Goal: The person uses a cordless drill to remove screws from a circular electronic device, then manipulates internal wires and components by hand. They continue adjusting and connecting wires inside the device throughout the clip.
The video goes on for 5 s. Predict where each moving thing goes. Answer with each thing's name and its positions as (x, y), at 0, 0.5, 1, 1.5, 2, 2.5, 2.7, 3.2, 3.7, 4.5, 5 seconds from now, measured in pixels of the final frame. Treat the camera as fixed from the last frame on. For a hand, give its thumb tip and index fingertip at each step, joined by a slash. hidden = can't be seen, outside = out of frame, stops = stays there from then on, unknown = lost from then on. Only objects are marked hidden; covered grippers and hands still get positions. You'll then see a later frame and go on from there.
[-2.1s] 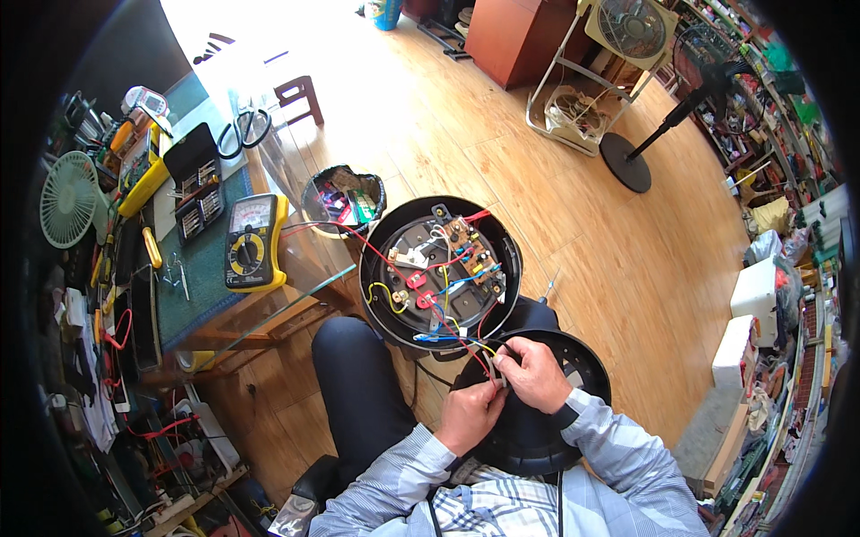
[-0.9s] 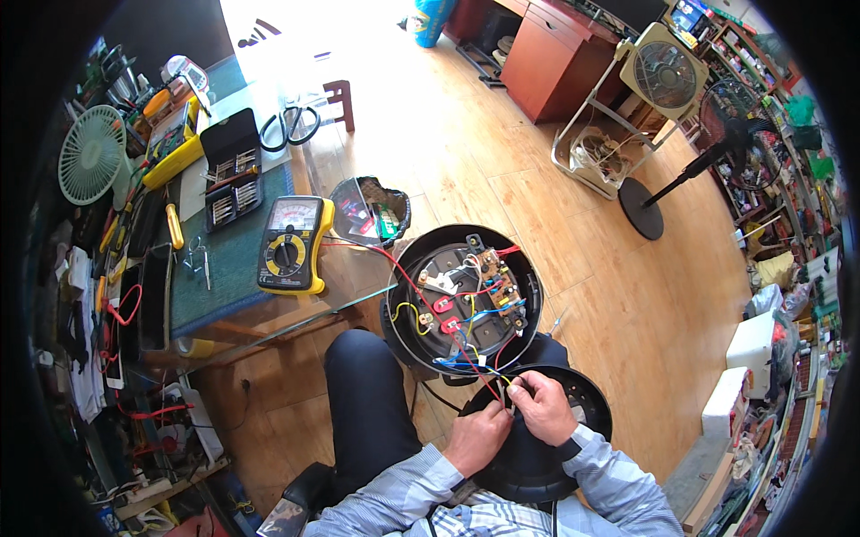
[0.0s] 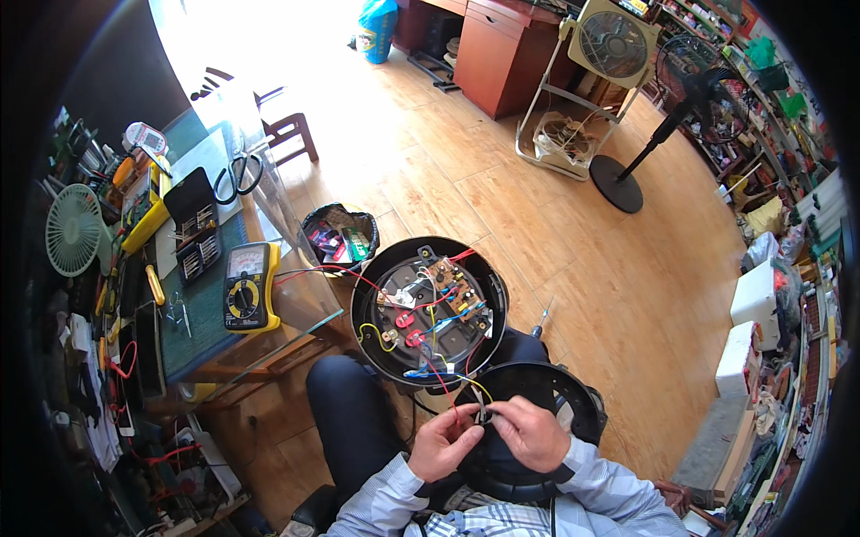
black plastic ring cover: (527, 430) (527, 430) (522, 430) (517, 430) (514, 436) (515, 433) (524, 428) (574, 371) (584, 320) (554, 340) (546, 343)
red multimeter test probe: (451, 405) (387, 392) (392, 390) (392, 392) (411, 405) (414, 404) (415, 400) (449, 376) (462, 337) (461, 346) (457, 363)
left hand: (480, 430)/(481, 408) (397, 413)/(415, 429) (406, 402)/(415, 410) (409, 405)/(417, 408) (428, 422)/(437, 415) (434, 420)/(441, 421) (440, 418)/(443, 424) (467, 392)/(461, 395) (478, 343)/(473, 357) (492, 382)/(468, 368) (486, 393)/(459, 391)
right hand: (494, 424)/(491, 410) (510, 441)/(512, 414) (579, 413)/(584, 386) (582, 418)/(572, 401) (584, 425)/(572, 410) (587, 418)/(576, 413) (592, 411)/(577, 413) (607, 372)/(587, 386) (616, 353)/(595, 383) (638, 354)/(614, 370) (635, 356)/(612, 369)

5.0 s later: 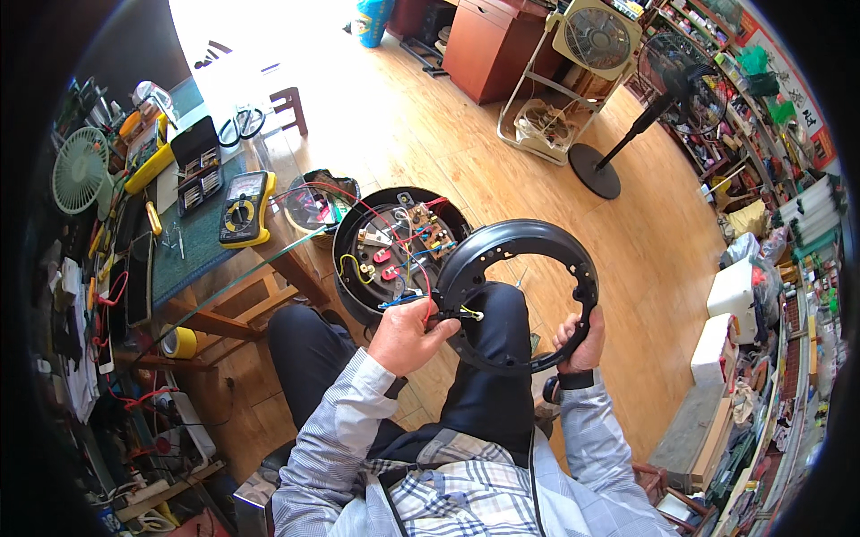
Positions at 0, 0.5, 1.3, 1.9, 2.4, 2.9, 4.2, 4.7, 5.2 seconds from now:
black plastic ring cover: (516, 295) (511, 297) (507, 310) (499, 316) (498, 322) (505, 317) (454, 390) (476, 386) (459, 366)
red multimeter test probe: (429, 295) (418, 303) (422, 314) (427, 328) (405, 347) (394, 361) (423, 329) (395, 313) (419, 338)
wires with white sleeves: (470, 313) (470, 313) (471, 327) (469, 327) (465, 330) (465, 330) (441, 342) (428, 325) (441, 344)
left hand: (456, 326)/(431, 325) (452, 331)/(432, 324) (456, 352)/(435, 328) (455, 354)/(440, 345) (433, 369)/(428, 359) (415, 385)/(415, 374) (435, 352)/(450, 345) (423, 332)/(423, 321) (436, 376)/(448, 362)
right hand: (601, 304)/(580, 318) (596, 303)/(573, 320) (457, 339)/(460, 326) (471, 345)/(475, 315) (533, 310)/(565, 290) (553, 325)/(574, 302) (482, 436)/(487, 435) (494, 429)/(500, 426) (469, 402)/(473, 400)

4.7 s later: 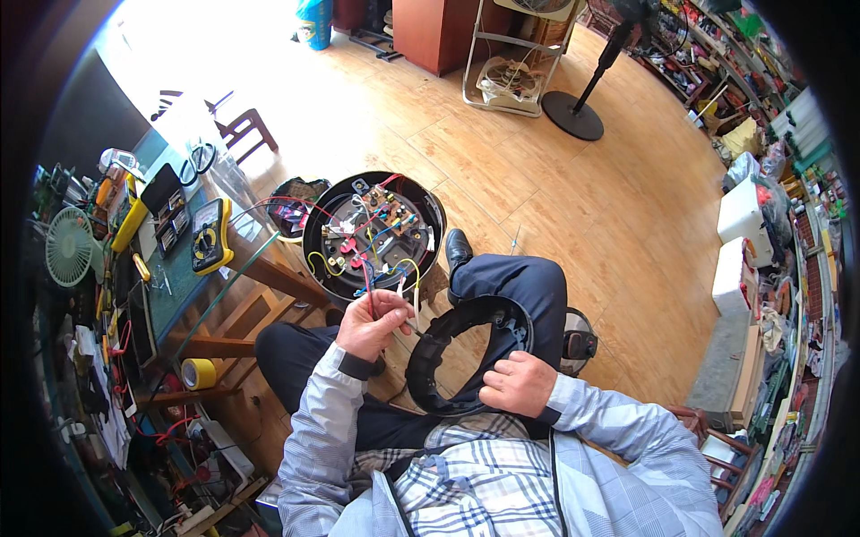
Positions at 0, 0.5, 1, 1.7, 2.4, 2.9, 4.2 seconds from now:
black plastic ring cover: (468, 356) (453, 339) (453, 344) (519, 265) (538, 288) (506, 298) (561, 244)
red multimeter test probe: (371, 298) (410, 318) (385, 313) (339, 297) (450, 292) (421, 296) hidden
wires with white sleeves: (408, 303) (434, 320) (407, 306) (384, 304) (384, 304) (384, 304) hidden
left hand: (402, 311)/(401, 300) (434, 353)/(443, 336) (420, 343)/(418, 328) (355, 316)/(357, 316) (479, 312)/(476, 297) (437, 320)/(429, 314) (215, 258)/(182, 250)
right hand: (495, 397)/(500, 394) (470, 373)/(473, 371) (455, 366)/(452, 363) (505, 315)/(511, 318) (540, 350)/(547, 353) (518, 362)/(527, 364) (570, 272)/(568, 268)

